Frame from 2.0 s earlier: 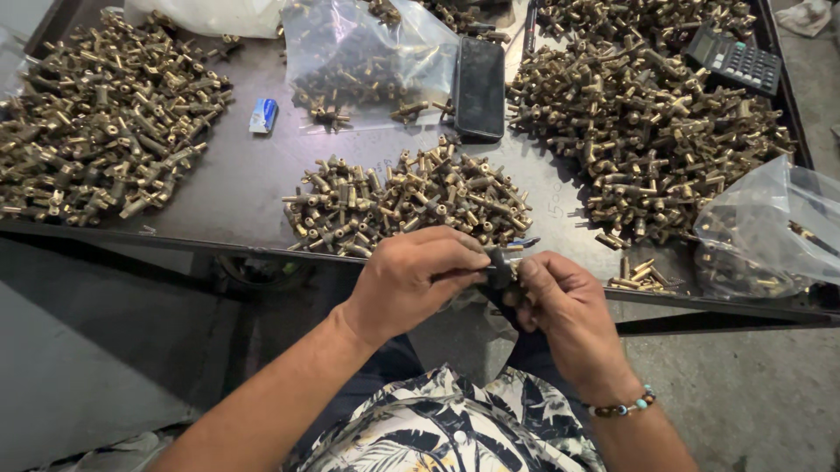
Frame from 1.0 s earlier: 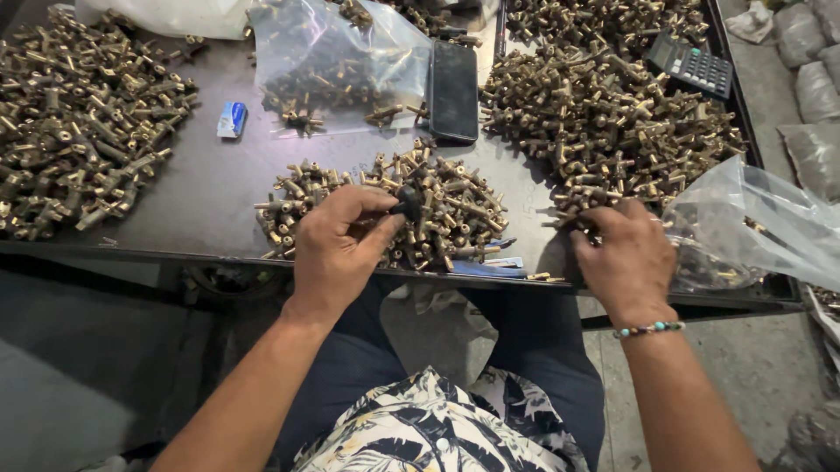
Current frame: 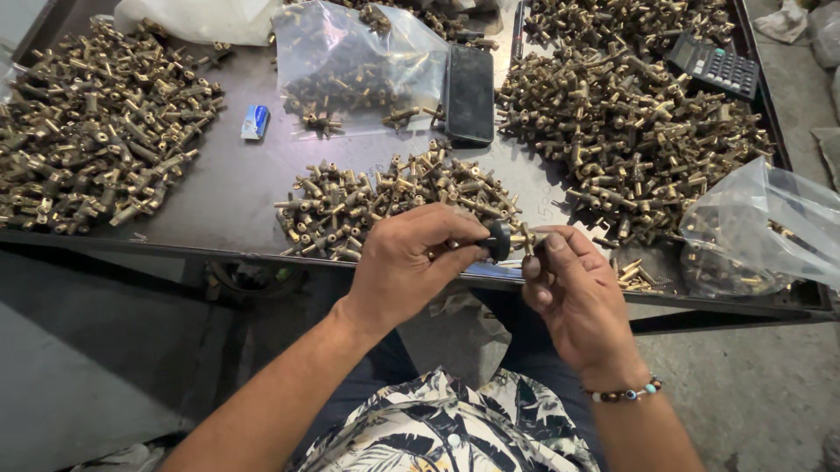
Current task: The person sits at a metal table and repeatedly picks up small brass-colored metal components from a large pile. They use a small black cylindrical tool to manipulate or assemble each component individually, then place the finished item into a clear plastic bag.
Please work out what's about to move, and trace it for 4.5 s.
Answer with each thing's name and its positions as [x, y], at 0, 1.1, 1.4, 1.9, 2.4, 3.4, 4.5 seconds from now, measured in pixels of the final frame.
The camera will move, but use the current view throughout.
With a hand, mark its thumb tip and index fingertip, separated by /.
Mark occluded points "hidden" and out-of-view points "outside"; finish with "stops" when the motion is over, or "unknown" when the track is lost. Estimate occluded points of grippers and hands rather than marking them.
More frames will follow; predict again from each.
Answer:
small black cylindrical tool: [496, 240] [485, 254] [477, 260] [391, 207] [408, 211] [487, 238] [390, 200]
small brass valve fitting: [528, 243] [512, 266] [502, 272] hidden hidden hidden hidden
small brass valve fitting: hidden hidden hidden hidden [563, 216] [513, 252] [460, 197]
left hand: [480, 253]/[482, 232] [468, 263]/[475, 237] [457, 269]/[461, 255] [379, 220]/[373, 207] [392, 221]/[387, 206] [466, 251]/[471, 230] [376, 214]/[372, 199]
right hand: [557, 239]/[537, 238] [518, 268]/[505, 265] [522, 261]/[510, 271] [460, 227]/[466, 190] [564, 223]/[568, 214] [528, 241]/[512, 248] [473, 220]/[463, 201]

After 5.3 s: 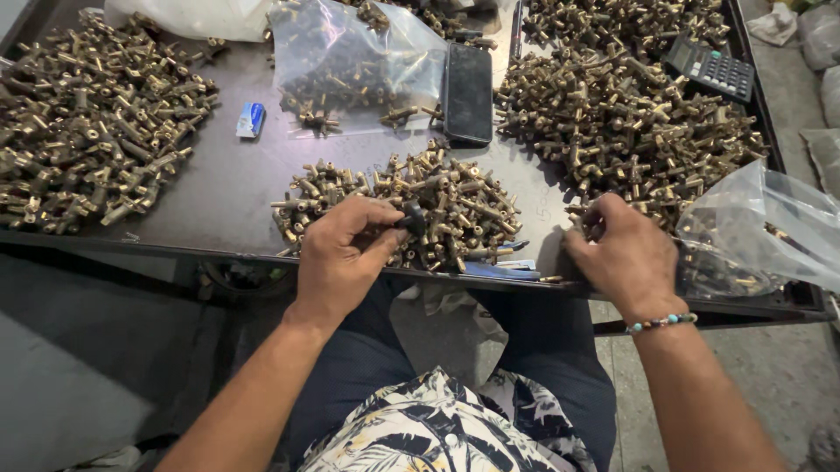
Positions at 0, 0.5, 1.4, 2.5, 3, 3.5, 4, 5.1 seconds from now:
small black cylindrical tool: [413, 219] [435, 223] [492, 251] [380, 207] [389, 211] [390, 209] [492, 242] [483, 262]
small brass valve fitting: [588, 226] [577, 220] [514, 260] [450, 208] hidden hidden hidden hidden
small brass valve fitting: hidden hidden [572, 235] [572, 235] [572, 235] [583, 213] [523, 251] [501, 267]
left hand: [403, 233]/[398, 218] [423, 239]/[419, 219] [468, 262]/[473, 242] [370, 219]/[360, 206] [378, 224]/[370, 217] [378, 216]/[375, 193] [467, 253]/[475, 233] [461, 273]/[465, 256]
right hand: [571, 234]/[589, 222] [588, 216]/[586, 211] [529, 246]/[520, 253] [468, 223]/[460, 208] [579, 218]/[590, 195] [580, 229]/[591, 219] [545, 248]/[522, 250] [511, 263]/[499, 274]

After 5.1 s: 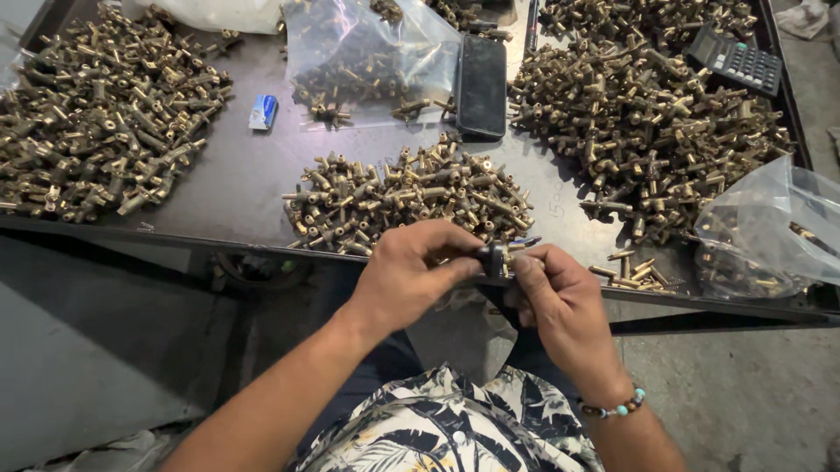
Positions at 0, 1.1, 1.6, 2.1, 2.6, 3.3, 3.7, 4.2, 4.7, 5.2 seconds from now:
small black cylindrical tool: [493, 258] [434, 222] [480, 227] [485, 240] [494, 259] [488, 265] [459, 256] [394, 217] [407, 214] [418, 224]
small brass valve fitting: [606, 208] [601, 207] [508, 240] [512, 243] [519, 262] [506, 269] [485, 259] hidden hidden hidden
left hand: [471, 269]/[476, 251] [422, 236]/[418, 217] [460, 240]/[463, 219] [465, 250]/[470, 231] [468, 268]/[475, 248] [465, 275]/[475, 257] [438, 271]/[437, 251] [380, 227]/[374, 212] [397, 227]/[390, 212] [402, 233]/[396, 215]
right hand: [522, 260]/[509, 271] [609, 215]/[622, 198] [518, 253]/[514, 240] [517, 260]/[518, 243] [516, 275]/[516, 259] [511, 263]/[501, 262] [498, 267]/[491, 256] [499, 203]/[509, 160] [601, 205]/[614, 190] [580, 225]/[587, 200]

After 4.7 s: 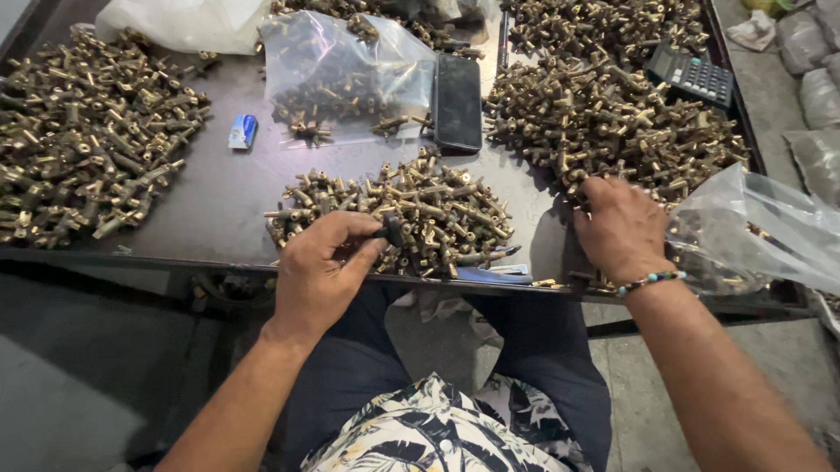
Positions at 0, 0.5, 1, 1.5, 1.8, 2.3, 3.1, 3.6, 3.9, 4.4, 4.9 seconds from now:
small black cylindrical tool: [391, 228] [401, 238] [413, 234] [469, 232] [466, 236] [463, 257] [393, 218] [413, 228] [422, 236] [422, 236] [454, 240]
small brass valve fitting: hidden [563, 220] [549, 207] [497, 233] [496, 242] [483, 256] [463, 203] hidden hidden hidden hidden
small brass valve fitting: hidden hidden hidden hidden hidden hidden hidden hidden hidden [572, 221] [552, 231]
left hand: [381, 242]/[375, 228] [387, 247]/[380, 230] [402, 248]/[398, 231] [452, 248]/[451, 226] [449, 248]/[450, 228] [449, 253]/[454, 245] [380, 233]/[376, 213] [400, 244]/[398, 225] [410, 249]/[408, 231] [408, 250]/[406, 231] [437, 253]/[438, 233]
right hand: [577, 214]/[589, 199] [558, 233]/[563, 209] [546, 199]/[550, 203] [514, 241]/[504, 232] [512, 256]/[507, 238] [498, 273]/[495, 254] [477, 207]/[469, 191] [570, 228]/[583, 198] [616, 222]/[639, 199] [571, 230]/[586, 209] [555, 232]/[566, 225]

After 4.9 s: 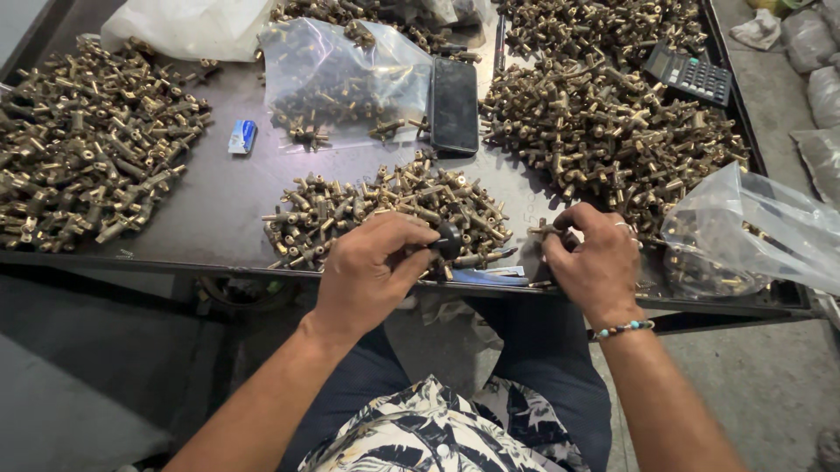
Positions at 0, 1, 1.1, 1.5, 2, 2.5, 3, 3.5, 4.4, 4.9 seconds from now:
small black cylindrical tool: [446, 241] [462, 231] [461, 233] [458, 233] [441, 226] [429, 214] [387, 204] [419, 206] [446, 236] [440, 237]
small brass valve fitting: [549, 232] [486, 242] [486, 238] [484, 237] [462, 229] [448, 213] hidden hidden hidden hidden
small brass valve fitting: hidden hidden hidden hidden hidden hidden hidden [530, 184] [468, 233] [465, 239]
left hand: [429, 254]/[430, 235] [442, 245]/[445, 226] [444, 248]/[444, 232] [439, 245]/[442, 226] [424, 223]/[428, 214] [407, 235]/[411, 215] [375, 219]/[371, 202] [403, 221]/[403, 203] [433, 236]/[436, 228] [423, 250]/[421, 232]
right hand: [551, 233]/[563, 225] [498, 244]/[490, 239] [501, 237]/[489, 239] [504, 235]/[490, 238] [471, 235]/[463, 225] [456, 198]/[453, 227] [543, 171]/[576, 145] [536, 191]/[538, 186] [483, 244]/[478, 226] [481, 233]/[471, 239]

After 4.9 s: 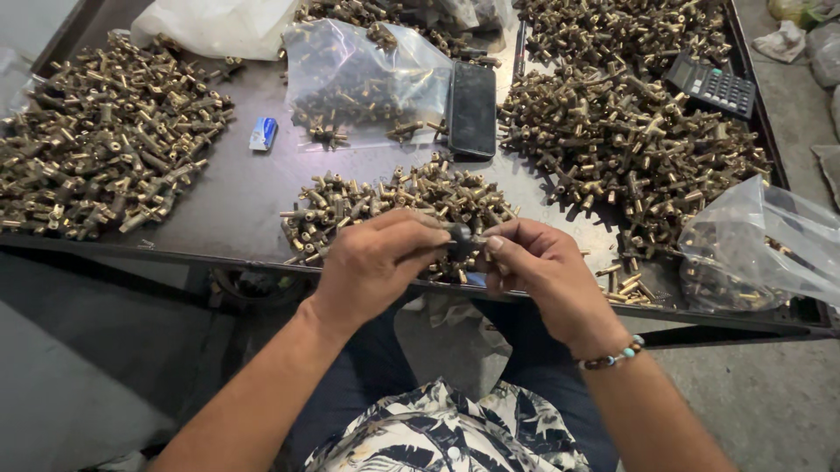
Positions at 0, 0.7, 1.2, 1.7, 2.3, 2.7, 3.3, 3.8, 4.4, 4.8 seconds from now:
small black cylindrical tool: [459, 241] [409, 213] [417, 213] [487, 240] [466, 257] [457, 242] [401, 198] [396, 199] [419, 207] [484, 225]
small brass valve fitting: hidden [590, 198] [587, 203] [517, 248] [487, 257] [481, 246] [479, 199] hidden hidden hidden
small brass valve fitting: hidden hidden hidden hidden hidden hidden hidden [555, 189] [562, 181] [534, 222]
left hand: [442, 254]/[441, 235] [399, 223]/[393, 209] [405, 223]/[400, 208] [467, 249]/[474, 228] [453, 256]/[458, 241] [434, 249]/[438, 233] [387, 207]/[384, 196] [384, 207]/[381, 198] [406, 215]/[410, 194] [467, 231]/[471, 212]
right hand: [498, 239]/[488, 245] [567, 208]/[597, 191] [594, 219]/[605, 205] [530, 262]/[527, 245] [497, 268]/[500, 252] [490, 246]/[483, 241] [495, 197]/[490, 192] [540, 203]/[565, 172] [560, 189]/[563, 170] [552, 229]/[539, 219]

